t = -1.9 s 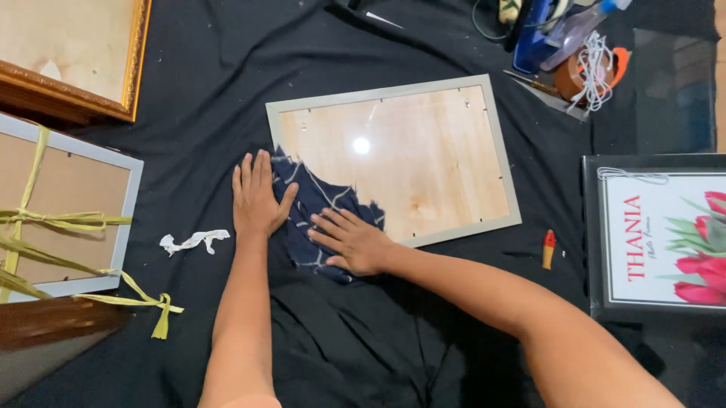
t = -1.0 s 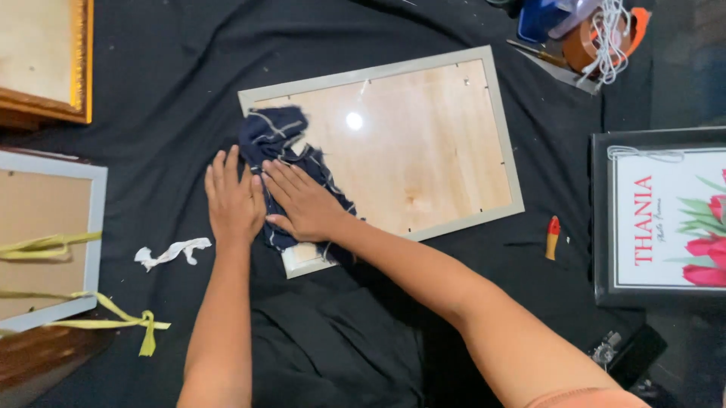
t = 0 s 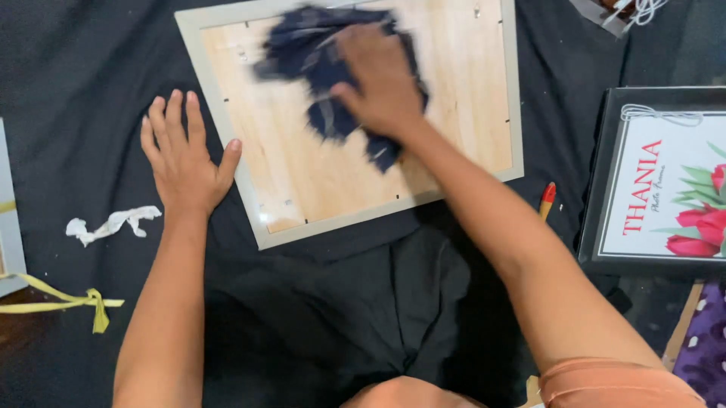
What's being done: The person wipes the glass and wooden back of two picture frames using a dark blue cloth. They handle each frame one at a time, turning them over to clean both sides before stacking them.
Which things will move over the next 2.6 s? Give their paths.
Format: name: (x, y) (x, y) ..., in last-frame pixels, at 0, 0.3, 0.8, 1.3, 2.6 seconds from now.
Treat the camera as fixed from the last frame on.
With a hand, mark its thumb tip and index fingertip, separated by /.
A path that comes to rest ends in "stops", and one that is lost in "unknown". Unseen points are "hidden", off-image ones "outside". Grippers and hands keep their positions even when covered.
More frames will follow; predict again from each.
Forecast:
dark blue checked cloth: (340, 74) (495, 98) (478, 147) (493, 146) (525, 157)
silver picture frame: (357, 113) (357, 113) (364, 111) (366, 111) (711, 185)
left hand: (237, 139)/(193, 96) (240, 140)/(195, 97) (267, 182)/(203, 158) (264, 212)/(236, 208) outside/(412, 237)
right hand: (333, 89)/(339, 37) (466, 112)/(492, 76) (450, 206)/(470, 170) (464, 207)/(497, 159) (531, 179)/(583, 149)

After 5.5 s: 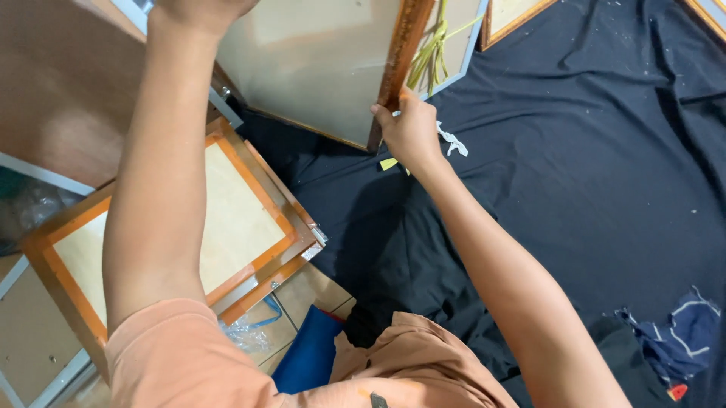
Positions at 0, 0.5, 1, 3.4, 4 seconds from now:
gold ornate picture frame: (516, 16) (516, 16) (516, 16) outside (582, 178)
stack of brown wooden frames: (323, 62) (308, 41) (286, 11) (316, 82) (316, 82)
right hand: (375, 106)/(388, 103) (392, 114)/(410, 84) (499, 176)/(521, 171) (549, 206)/(580, 207) (648, 302)/(632, 299)

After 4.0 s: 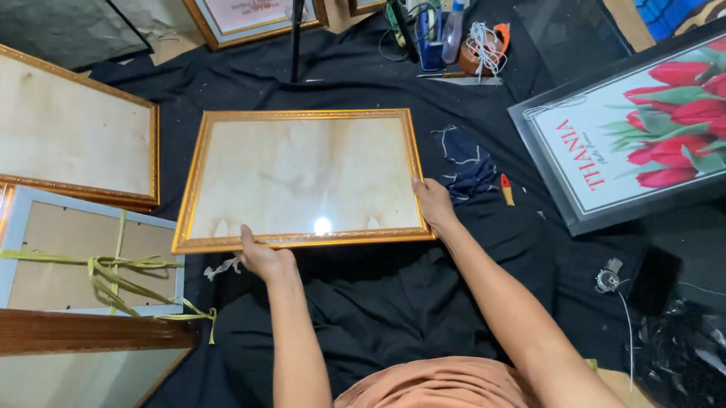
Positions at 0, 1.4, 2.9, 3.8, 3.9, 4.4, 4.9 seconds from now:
dark blue checked cloth: (465, 164) (468, 159) (349, 205) (340, 197) (342, 200) (350, 196) (371, 188)
gold ornate picture frame: (306, 178) (333, 170) (337, 170) (337, 170) (337, 170) (345, 162) (365, 160)
left hand: (240, 226)/(235, 234) (300, 226)/(296, 237) (321, 176)/(329, 177) (299, 233)/(295, 215) (293, 241)/(278, 224) (297, 238)/(277, 228) (317, 213)/(298, 194)
right hand: (417, 177)/(416, 183) (467, 177)/(469, 175) (370, 192)/(397, 182) (408, 204)/(398, 199) (420, 193)/(410, 185) (435, 171)/(450, 167) (429, 187)/(443, 183)

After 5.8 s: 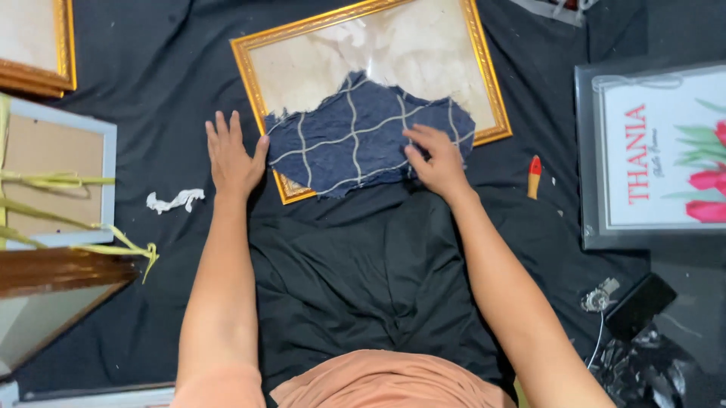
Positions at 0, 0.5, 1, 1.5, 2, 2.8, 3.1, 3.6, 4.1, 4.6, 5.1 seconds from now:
dark blue checked cloth: (365, 138) (344, 135) (312, 156) (407, 121) (317, 150) (292, 120) (373, 80) (307, 97) (401, 11) (344, 29) (286, 29)
left hand: (268, 138)/(235, 114) (259, 133)/(239, 111) (256, 133)/(239, 109) (256, 132)/(235, 109) (258, 131)/(237, 110) (246, 137)/(235, 121) (260, 134)/(231, 112) (261, 138)/(234, 113) (259, 132)/(232, 108) stops
right hand: (408, 148)/(403, 132) (348, 177)/(340, 130) (317, 189)/(303, 153) (404, 153)/(411, 109) (321, 171)/(314, 132) (267, 157)/(255, 133) (404, 101)/(408, 69) (259, 128)/(257, 95) (420, 33)/(437, 4) (295, 43)/(310, 20) (290, 41)/(287, 25)

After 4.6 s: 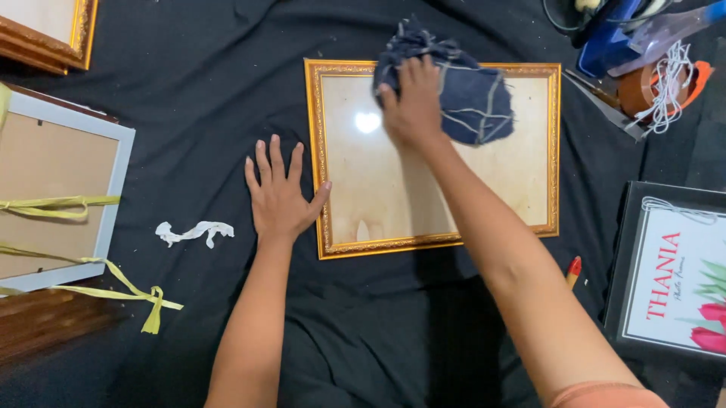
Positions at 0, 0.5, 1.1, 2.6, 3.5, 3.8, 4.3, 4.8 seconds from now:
dark blue checked cloth: (445, 88) (379, 66) (526, 112) (547, 221) (411, 222) (468, 224) (372, 225) (460, 235)
left hand: (328, 182)/(299, 144) (328, 182)/(300, 144) (329, 179)/(301, 144) (461, 266)/(483, 237) (431, 231)/(407, 199) (477, 252)/(486, 223) (375, 224)/(338, 199) (486, 261)/(481, 228)
right hand: (383, 85)/(403, 62) (383, 84)/(381, 62) (537, 161)/(546, 139) (531, 241)/(521, 223) (533, 211)/(553, 206) (520, 208)/(538, 200) (535, 217)/(535, 217) (559, 219)/(579, 203)

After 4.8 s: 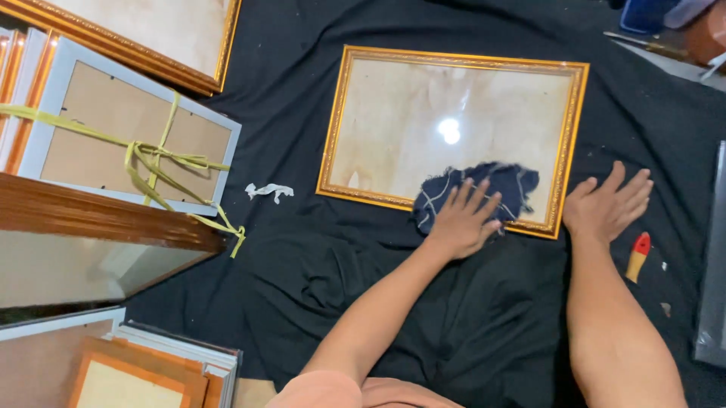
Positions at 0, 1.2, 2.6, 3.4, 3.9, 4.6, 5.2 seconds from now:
dark blue checked cloth: (474, 198) (375, 118) (480, 183) (494, 166) (380, 173) (382, 113) (512, 118)
left hand: (499, 222)/(499, 193) (401, 92)/(355, 57) (526, 227)/(525, 174) (518, 187)/(532, 152) (423, 161)/(396, 139) (404, 104)/(388, 73) (580, 126)/(583, 86)

